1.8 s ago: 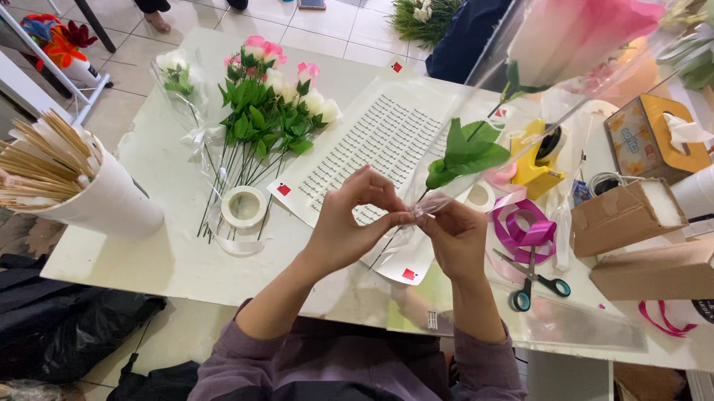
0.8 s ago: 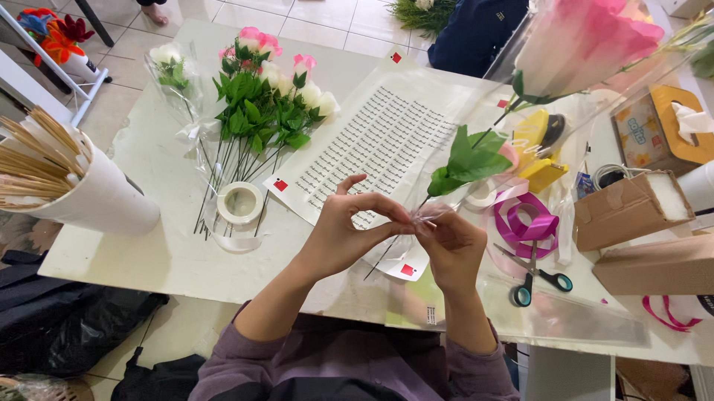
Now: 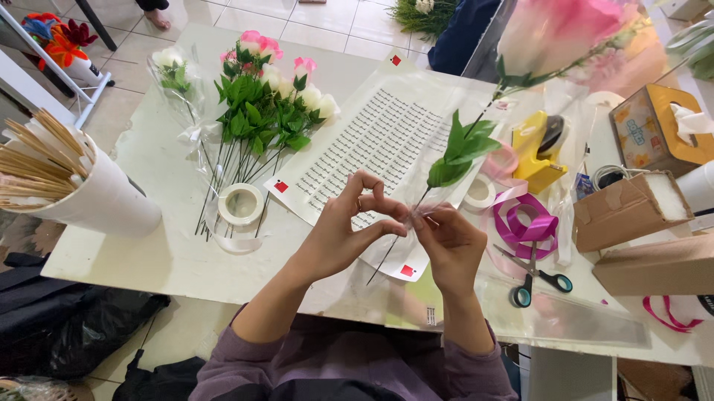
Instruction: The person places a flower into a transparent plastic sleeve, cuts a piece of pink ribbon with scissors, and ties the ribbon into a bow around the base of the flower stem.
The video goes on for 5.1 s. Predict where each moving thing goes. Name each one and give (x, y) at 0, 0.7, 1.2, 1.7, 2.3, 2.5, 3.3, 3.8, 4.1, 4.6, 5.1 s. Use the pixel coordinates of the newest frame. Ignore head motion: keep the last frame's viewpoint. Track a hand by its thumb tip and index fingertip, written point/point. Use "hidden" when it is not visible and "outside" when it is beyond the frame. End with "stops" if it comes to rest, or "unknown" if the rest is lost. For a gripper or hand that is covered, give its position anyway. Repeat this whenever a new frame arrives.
pink rose in clear plastic sleeve: (466, 145) (456, 144) (455, 144) (455, 151) (448, 151) (445, 141) (411, 124) (415, 122) (420, 125) (450, 139) (473, 151)
left hand: (405, 228)/(381, 206) (391, 225)/(376, 195) (396, 237)/(377, 204) (402, 248)/(377, 211) (401, 240)/(371, 207) (399, 230)/(367, 200) (391, 203)/(350, 198) (405, 221)/(363, 193) (396, 207)/(361, 191) (400, 214)/(357, 199) (411, 210)/(370, 191)
right hand: (412, 218)/(419, 216) (407, 230)/(413, 229) (410, 233)/(416, 231) (406, 241)/(415, 238) (401, 236)/(414, 232) (404, 226)/(410, 225) (400, 219)/(398, 206) (402, 218)/(400, 207) (411, 228)/(404, 206) (408, 209)/(413, 209) (421, 204)/(424, 208)

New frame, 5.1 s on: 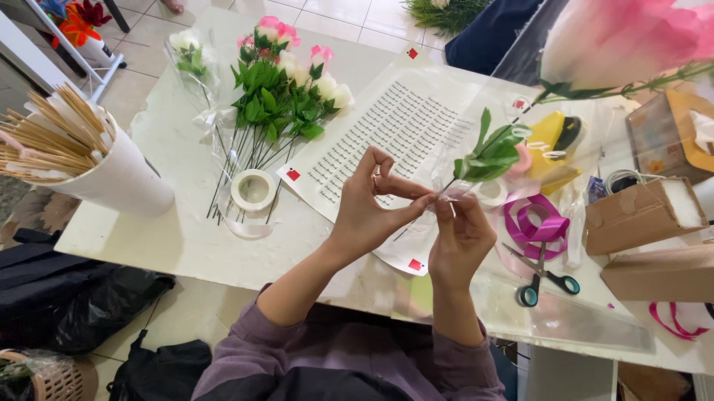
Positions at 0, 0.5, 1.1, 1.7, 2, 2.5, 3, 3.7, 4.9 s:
pink rose in clear plastic sleeve: (496, 145) (476, 143) (438, 134) (446, 126) (450, 118) (434, 122) (431, 117) (455, 118) (473, 137)
left hand: (430, 201)/(390, 180) (419, 208)/(404, 161) (413, 207)/(411, 192) (420, 197)/(417, 183) (421, 191)/(417, 180) (419, 199)/(393, 164) (421, 198)/(402, 173) (419, 201)/(412, 181) (420, 194)/(418, 178)
right hand: (439, 197)/(441, 200) (425, 201)/(424, 200) (411, 201)/(415, 202) (420, 191)/(437, 183) (426, 190)/(431, 186) (415, 202)/(427, 195) (418, 199)/(426, 194) (422, 203)/(419, 197) (408, 204)/(419, 183)

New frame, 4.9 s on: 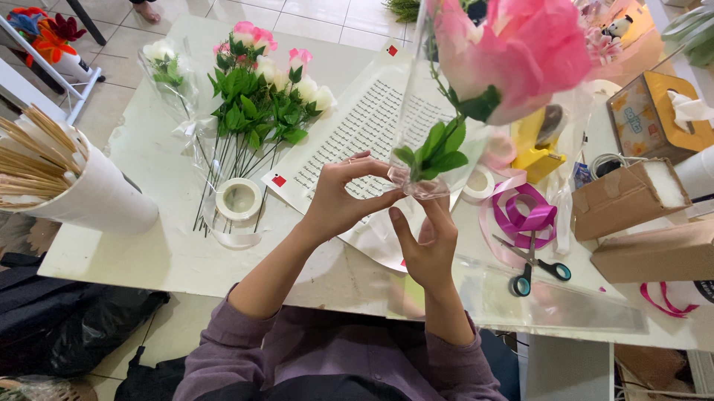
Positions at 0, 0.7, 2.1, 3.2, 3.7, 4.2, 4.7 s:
pink rose in clear plastic sleeve: (452, 134) (429, 106) (424, 100) (425, 95) (432, 94) (467, 129) (472, 131)
left hand: (404, 195)/(400, 179) (405, 179)/(402, 170) (411, 179)/(406, 171) (416, 181)/(412, 168) (410, 175)/(407, 163) (413, 200)/(410, 192) (415, 203)/(411, 195)
right hand: (393, 205)/(401, 183) (399, 196)/(417, 169) (413, 172)/(417, 173) (409, 175)/(418, 172) (403, 183)/(416, 169) (407, 191)/(422, 177) (405, 194)/(427, 173)

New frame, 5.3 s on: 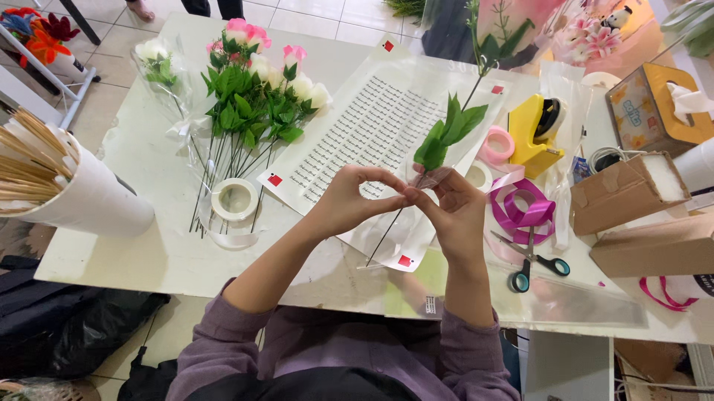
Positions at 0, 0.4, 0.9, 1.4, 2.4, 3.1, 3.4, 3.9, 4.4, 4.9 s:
pink rose in clear plastic sleeve: (454, 125) (447, 126) (452, 134) (446, 132) (413, 116) (419, 123) (417, 97) (396, 96) (398, 101) (387, 115)
left hand: (410, 204)/(409, 194) (406, 208)/(409, 195) (404, 216)/(411, 209) (412, 221)/(417, 214) (407, 188)/(406, 176) (407, 201)/(406, 201) (403, 169)/(399, 165) (398, 157)/(397, 153) (401, 164)/(396, 161) (389, 193)/(393, 187)
right hand: (403, 192)/(418, 169) (403, 194)/(412, 175) (408, 204)/(413, 188) (414, 210)/(408, 177) (380, 211)/(387, 198) (389, 229)/(388, 212) (375, 221)/(385, 190) (375, 215)/(391, 198) (375, 216)/(389, 203) (379, 248)/(382, 234)

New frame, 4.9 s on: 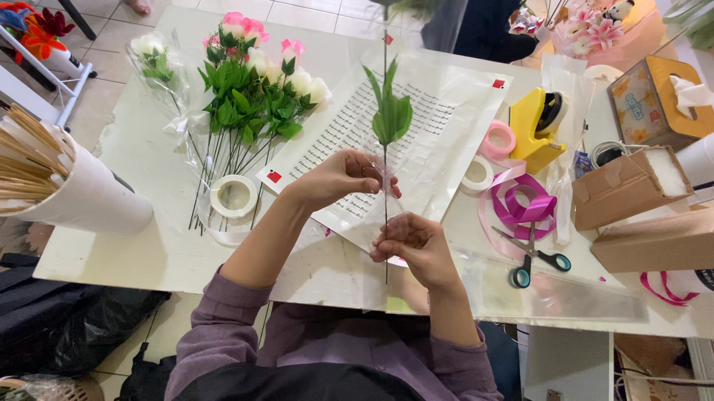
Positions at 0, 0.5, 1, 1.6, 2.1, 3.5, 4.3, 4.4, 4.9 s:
pink rose in clear plastic sleeve: (388, 111) (379, 109) (385, 105) (374, 106) (382, 108) (349, 131) (367, 119) (384, 116) (368, 123)
left hand: (391, 190)/(394, 185) (388, 185)/(391, 186) (395, 185)/(394, 189) (388, 183)/(390, 185) (388, 184)/(396, 186) (366, 208)/(387, 196) (372, 197)/(390, 195) (382, 198)/(394, 195) (384, 198)/(389, 197)

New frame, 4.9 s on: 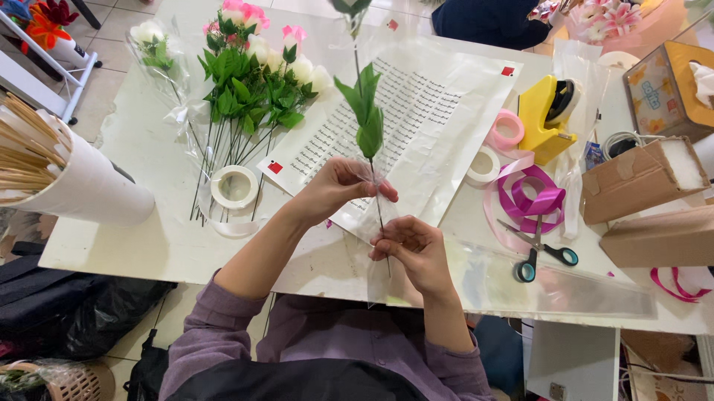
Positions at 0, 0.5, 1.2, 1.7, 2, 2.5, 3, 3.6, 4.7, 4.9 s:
pink rose in clear plastic sleeve: (366, 114) (380, 114) (386, 106) (377, 112) (376, 115) (390, 113) (376, 110) (381, 123) (383, 106) (384, 90)
left hand: (382, 192)/(388, 191) (386, 197)/(391, 197) (386, 190)/(395, 186) (390, 179)/(396, 188) (388, 185)/(391, 190) (398, 203)/(398, 192) (385, 188)/(385, 189) (387, 208)/(385, 202) (399, 174)/(394, 169) (398, 154)/(392, 150)
right hand: (378, 244)/(384, 231) (380, 247)/(386, 233) (379, 239)/(387, 226) (377, 227)/(383, 217) (378, 229)/(386, 218) (379, 229)/(388, 217) (379, 246)/(385, 232) (377, 255)/(384, 244) (371, 237)/(382, 207) (368, 250)/(373, 222)

